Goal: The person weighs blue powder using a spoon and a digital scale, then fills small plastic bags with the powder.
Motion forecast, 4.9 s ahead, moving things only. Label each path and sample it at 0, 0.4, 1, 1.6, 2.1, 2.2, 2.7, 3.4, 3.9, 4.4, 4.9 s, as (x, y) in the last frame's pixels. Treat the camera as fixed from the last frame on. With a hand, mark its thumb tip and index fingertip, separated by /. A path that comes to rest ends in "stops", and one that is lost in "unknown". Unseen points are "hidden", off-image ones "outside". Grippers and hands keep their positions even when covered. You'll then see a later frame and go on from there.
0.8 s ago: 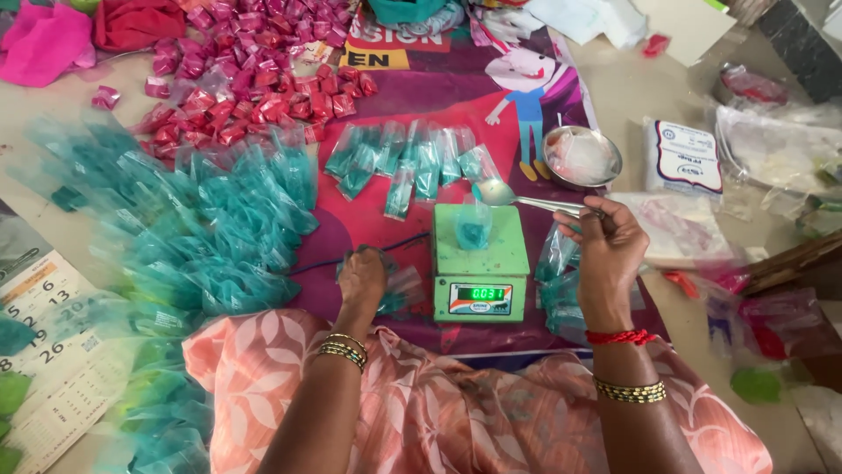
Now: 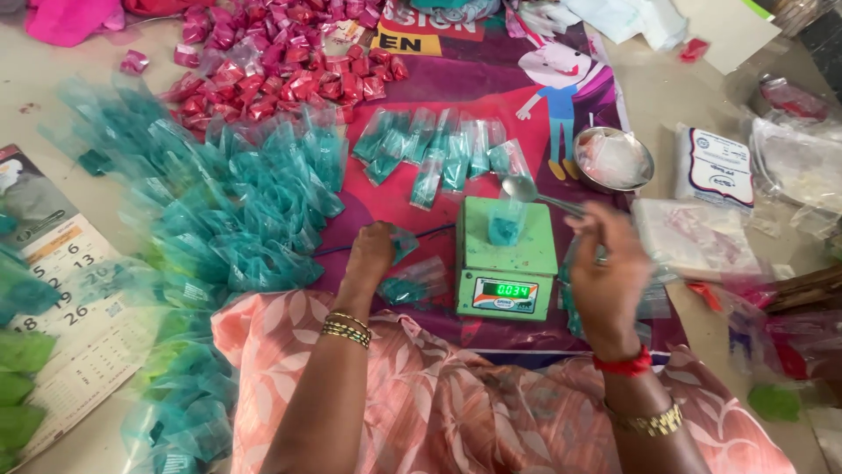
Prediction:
metal spoon: (553, 201) (444, 243) (424, 250) (466, 252) (564, 198) (567, 199) (558, 193) (571, 199) (485, 259) (470, 259) (458, 258)
small plastic bag of blue powder: (400, 245) (399, 242) (399, 236) (410, 236) (407, 246) (407, 246) (387, 251) (379, 249) (413, 250) (423, 246) (421, 244)
left hand: (385, 237)/(391, 233) (388, 245)/(396, 234) (393, 245)/(403, 230) (400, 240)/(404, 219) (402, 253)/(408, 236) (404, 254)/(408, 237) (416, 259)/(420, 248) (408, 255)/(420, 248) (399, 247)/(410, 240) (410, 253)/(420, 237) (409, 250)/(420, 232)
right hand: (581, 230)/(575, 210) (469, 248)/(466, 234) (440, 252)/(435, 243) (503, 262)/(499, 257) (620, 214)/(616, 209) (622, 213)/(618, 208) (610, 190)/(603, 186) (630, 226)/(629, 211) (524, 275)/(521, 262) (439, 263)/(437, 249) (490, 270)/(486, 261)

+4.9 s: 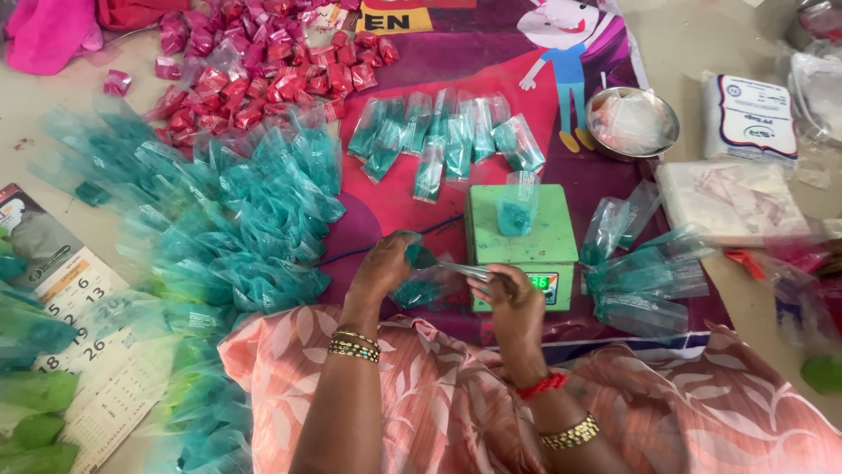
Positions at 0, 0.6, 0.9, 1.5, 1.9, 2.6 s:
metal spoon: (454, 267) (574, 211) (573, 190) (567, 186) (662, 199) (659, 206)
small plastic bag of blue powder: (414, 252) (414, 251) (412, 248) (401, 248) (384, 253) (403, 260)
left hand: (405, 256)/(415, 235) (406, 258)/(416, 242) (408, 253)/(419, 239) (405, 253)/(415, 241) (401, 261)/(415, 247) (495, 201)/(496, 178)
right hand: (490, 277)/(485, 267) (633, 237)/(626, 224) (634, 199)/(627, 190) (606, 212)/(596, 192) (729, 247)/(728, 241) (733, 249)/(732, 241)

